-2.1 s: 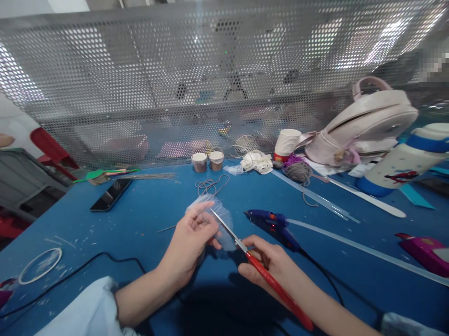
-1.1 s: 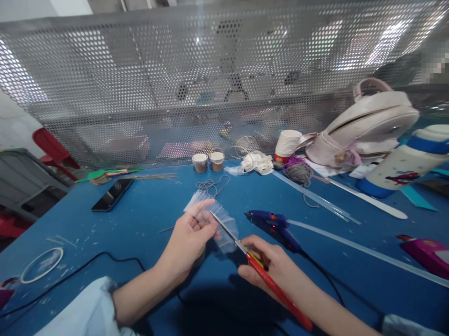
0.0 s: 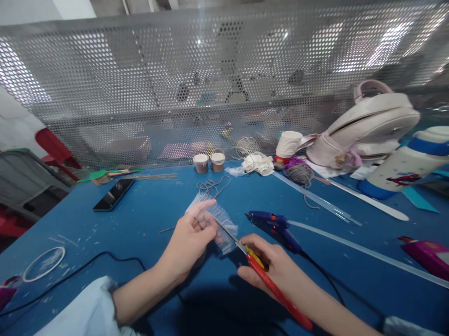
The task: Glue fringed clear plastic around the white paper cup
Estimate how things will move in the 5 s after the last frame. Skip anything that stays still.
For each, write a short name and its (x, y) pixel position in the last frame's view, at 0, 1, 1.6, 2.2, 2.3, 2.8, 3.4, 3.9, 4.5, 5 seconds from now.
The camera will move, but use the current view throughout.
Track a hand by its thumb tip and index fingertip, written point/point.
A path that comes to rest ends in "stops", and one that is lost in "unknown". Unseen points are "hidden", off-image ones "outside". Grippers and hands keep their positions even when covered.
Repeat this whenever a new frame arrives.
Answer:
fringed clear plastic strip: (215, 219) (211, 215) (216, 220) (216, 217) (216, 217) (220, 225) (216, 223) (218, 228) (220, 232) (218, 226)
left hand: (221, 224)/(215, 202) (214, 222)/(212, 198) (221, 230)/(218, 203) (215, 220)/(211, 203) (216, 223)/(213, 204) (217, 232)/(217, 206) (214, 223)/(212, 202) (218, 232)/(217, 206) (219, 240)/(221, 210) (217, 222)/(216, 206)

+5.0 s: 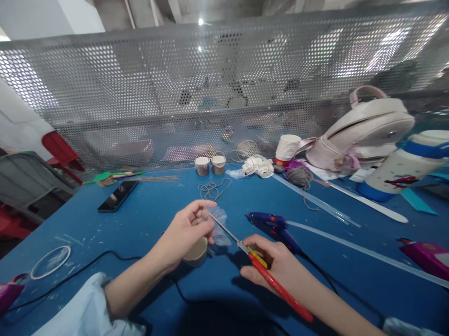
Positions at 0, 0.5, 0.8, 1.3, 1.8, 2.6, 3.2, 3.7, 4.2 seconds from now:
red and yellow scissors: (253, 256) (252, 255) (252, 255) (251, 256) (250, 256) (255, 261) (299, 301) (369, 240) (298, 213)
fringed clear plastic strip: (219, 225) (221, 233) (218, 227) (221, 233) (221, 234) (220, 235) (197, 235) (157, 227) (134, 221)
left hand: (217, 221)/(217, 206) (219, 223)/(216, 205) (216, 218)/(214, 203) (218, 229)/(218, 207) (218, 230)/(217, 206) (221, 233)/(216, 205) (187, 219)/(187, 213) (136, 220)/(132, 215) (115, 215)/(105, 212)
right hand: (237, 268)/(242, 256) (237, 268)/(239, 252) (238, 267)/(240, 251) (236, 269)/(239, 255) (234, 269)/(239, 256) (236, 270)/(243, 261) (293, 306)/(274, 269) (355, 240)/(353, 235) unknown

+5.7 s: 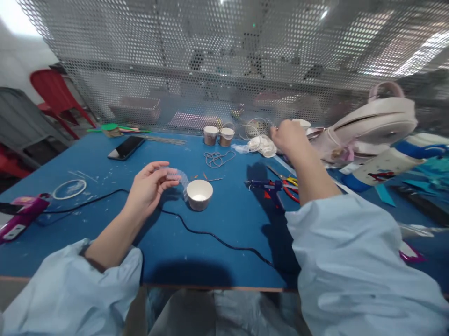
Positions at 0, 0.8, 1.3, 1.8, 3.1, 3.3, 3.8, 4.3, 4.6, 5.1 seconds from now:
fringed clear plastic strip: (180, 178) (194, 152) (199, 153) (223, 141) (219, 175) (211, 180) (210, 183) (222, 186) (223, 187) (226, 190)
white paper cup: (199, 194) (199, 194) (226, 204) (225, 207) (217, 198) stops
left hand: (171, 169)/(168, 164) (179, 152)/(175, 145) (217, 212)/(230, 204) (214, 213)/(231, 200) (211, 172)/(215, 164) (193, 175)/(197, 166) (186, 191)/(189, 189) (195, 192)/(198, 186) (206, 192)/(208, 190) (214, 188)/(214, 185)
right hand: (272, 129)/(271, 135) (203, 153)/(204, 144) (204, 147)/(208, 141) (226, 132)/(231, 126) (234, 187)/(232, 178) (233, 189)/(233, 184) (233, 190)/(231, 188) (233, 191)/(228, 190) (235, 191)/(229, 184) (235, 188)/(233, 182)

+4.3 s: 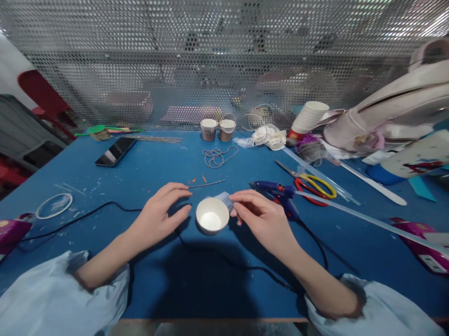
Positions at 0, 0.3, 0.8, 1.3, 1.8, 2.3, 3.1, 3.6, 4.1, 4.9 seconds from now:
fringed clear plastic strip: (222, 198) (223, 197) (227, 203) (230, 199) (185, 215) (182, 223) (184, 228) (179, 241) (178, 245) (181, 243)
dark blue hot glue gun: (279, 192) (279, 192) (279, 192) (279, 192) (279, 192) (279, 192) (291, 217) (253, 240) (246, 238) (240, 242)
left hand: (190, 206)/(194, 197) (203, 205)/(206, 201) (212, 201)/(212, 196) (229, 197)/(226, 200) (213, 195)/(208, 198) (211, 199)/(206, 202) (213, 199)/(207, 204) (216, 200)/(210, 204) stops
right hand: (236, 203)/(229, 202) (238, 202)/(230, 194) (238, 199)/(235, 191) (237, 197)/(234, 186) (229, 216)/(224, 222) (272, 220)/(278, 229) (272, 218)/(275, 212) (254, 251)/(250, 247) (252, 252)/(246, 246) (253, 249)/(245, 249)

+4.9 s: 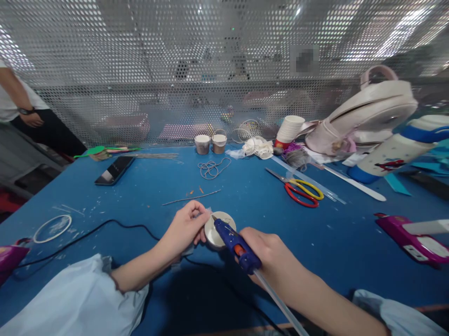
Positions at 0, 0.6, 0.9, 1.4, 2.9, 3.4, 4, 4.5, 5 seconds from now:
dark blue hot glue gun: (237, 245) (240, 246) (238, 247) (240, 247) (238, 251) (265, 241) (250, 194) stops
right hand: (251, 253)/(244, 254) (254, 256)/(247, 255) (254, 259)/(246, 257) (257, 259)/(248, 257) (251, 256)/(246, 259) (254, 243)/(257, 247) (246, 200)/(247, 197) (265, 226)/(261, 230) (217, 211)/(215, 214)

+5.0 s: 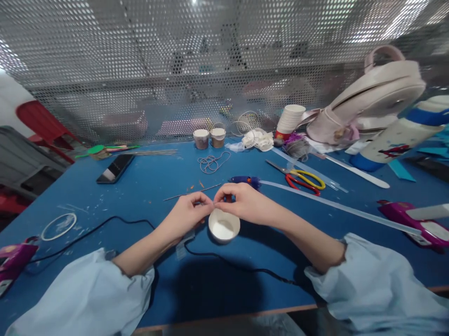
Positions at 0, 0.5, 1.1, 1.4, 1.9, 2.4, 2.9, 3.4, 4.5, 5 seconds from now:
fringed clear plastic strip: (187, 239) (188, 239) (203, 211) (204, 211) (206, 213) (205, 213) (206, 213) (214, 208) stops
left hand: (218, 205)/(213, 209) (215, 208)/(213, 212) (212, 212)/(211, 213) (212, 213)/(212, 213) (213, 211)/(212, 213) (212, 212)/(211, 214) (212, 211)/(211, 214) (212, 210)/(211, 207) (209, 211)/(222, 208) (210, 211)/(220, 208)
right hand: (217, 204)/(215, 207) (221, 204)/(218, 209) (220, 205)/(217, 210) (219, 205)/(217, 209) (221, 211)/(216, 211) (219, 211)/(218, 213) (221, 210)/(217, 213) (228, 210)/(220, 210) (224, 205)/(222, 206) (228, 210)/(222, 209)

